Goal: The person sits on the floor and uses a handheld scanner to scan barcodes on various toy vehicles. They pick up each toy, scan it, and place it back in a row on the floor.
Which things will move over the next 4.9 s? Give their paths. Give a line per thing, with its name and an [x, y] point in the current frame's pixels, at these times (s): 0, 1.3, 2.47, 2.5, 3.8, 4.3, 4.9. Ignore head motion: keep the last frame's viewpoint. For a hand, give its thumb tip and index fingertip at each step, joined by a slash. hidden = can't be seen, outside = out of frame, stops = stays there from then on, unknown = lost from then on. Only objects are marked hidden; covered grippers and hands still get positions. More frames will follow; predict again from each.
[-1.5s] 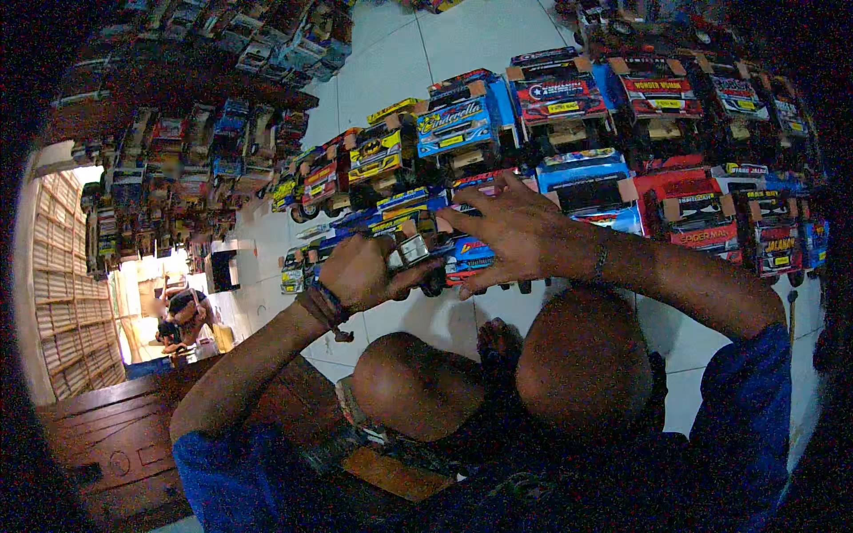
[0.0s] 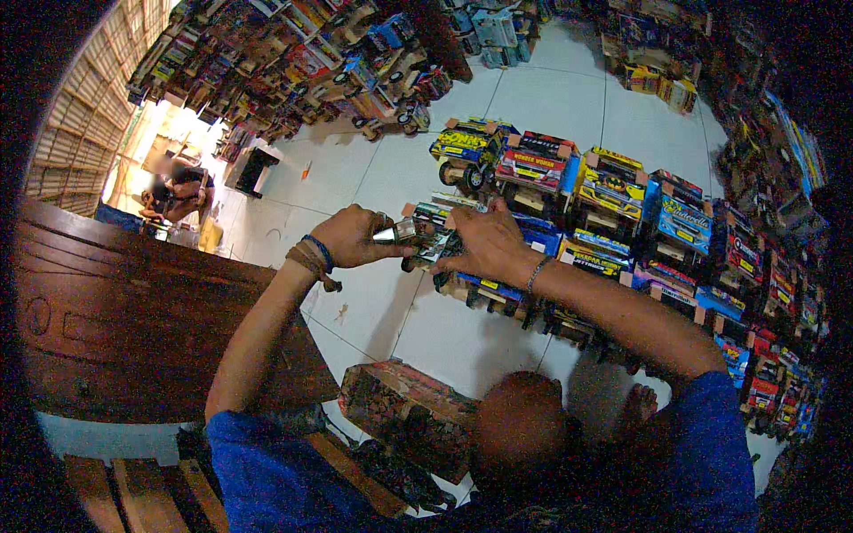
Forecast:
handheld metal tool (staple gun): [399, 233] [407, 225] [376, 222] [376, 222] [375, 219] [364, 205] [402, 148]
left hand: [409, 255]/[380, 241] [415, 246]/[385, 239] [380, 241]/[361, 227] [381, 240]/[361, 227] [387, 236]/[361, 232] [365, 221]/[348, 215] [405, 165]/[383, 159]
right hand: [441, 272]/[458, 222] [436, 272]/[458, 225] [407, 277]/[415, 214] [407, 278]/[414, 215] [408, 280]/[415, 214] [404, 275]/[414, 213] [435, 171]/[457, 122]

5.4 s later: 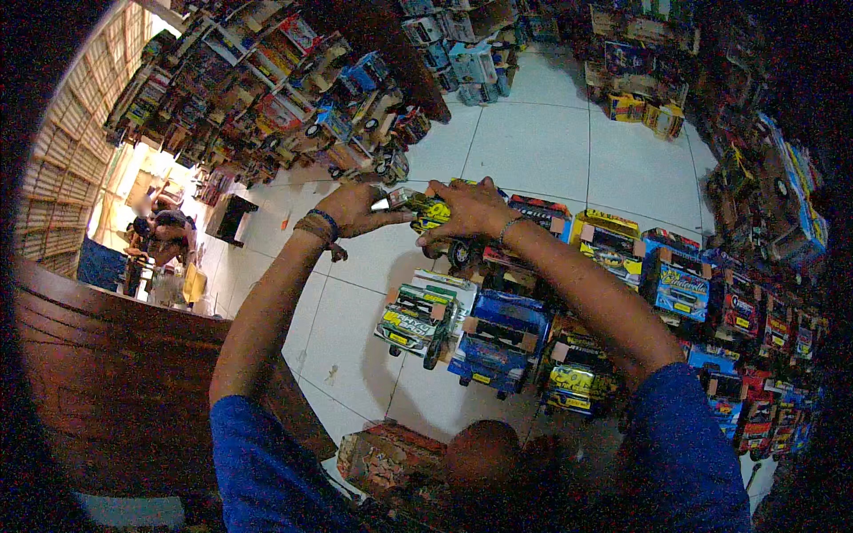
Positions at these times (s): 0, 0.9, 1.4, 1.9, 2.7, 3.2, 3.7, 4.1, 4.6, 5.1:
handheld metal tool (staple gun): [396, 201] [396, 193] [397, 192] [398, 193] [396, 198] [389, 200] [423, 200] stops
left hand: [407, 219]/[386, 207] [407, 213]/[395, 191] [410, 211]/[389, 194] [410, 209]/[386, 194] [411, 214]/[393, 209] [399, 221]/[375, 208] [437, 225]/[398, 211] [441, 220]/[407, 203] [432, 213]/[416, 198] [434, 214]/[414, 205]
right hand: [422, 250]/[435, 195] [419, 253]/[430, 193] [418, 250]/[430, 192] [418, 250]/[430, 189] [417, 256]/[425, 192] [450, 253]/[479, 198] [449, 251]/[476, 195] stops

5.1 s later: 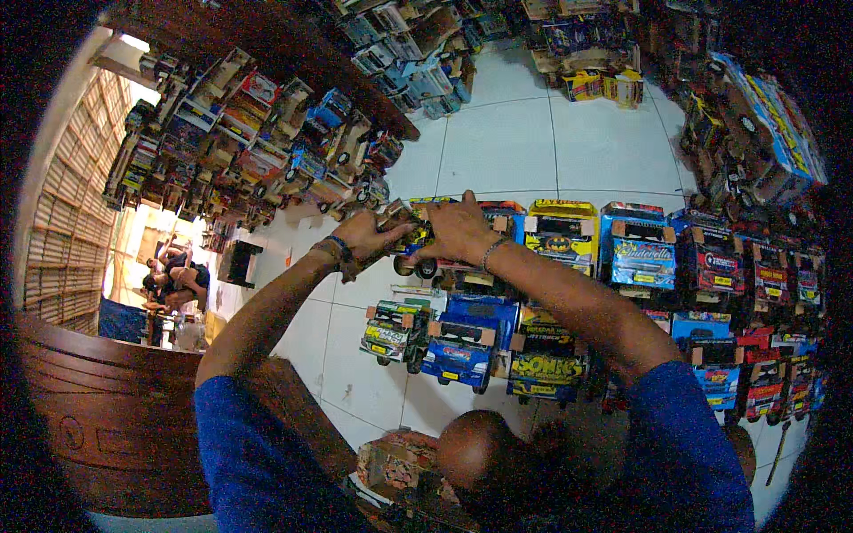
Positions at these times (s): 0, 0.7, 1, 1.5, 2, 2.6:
handheld metal tool (staple gun): [393, 217] [393, 226] [435, 235] [462, 225] [463, 219] [452, 222]
left hand: [401, 234]/[386, 227] [397, 249]/[383, 230] [448, 261]/[433, 225] [479, 256]/[459, 224] [484, 248]/[459, 228] [469, 244]/[447, 215]
right hand: [413, 265]/[433, 214] [501, 235]/[508, 188] [493, 284]/[503, 209] [487, 276]/[500, 214] [485, 279]/[496, 209] [488, 282]/[495, 216]

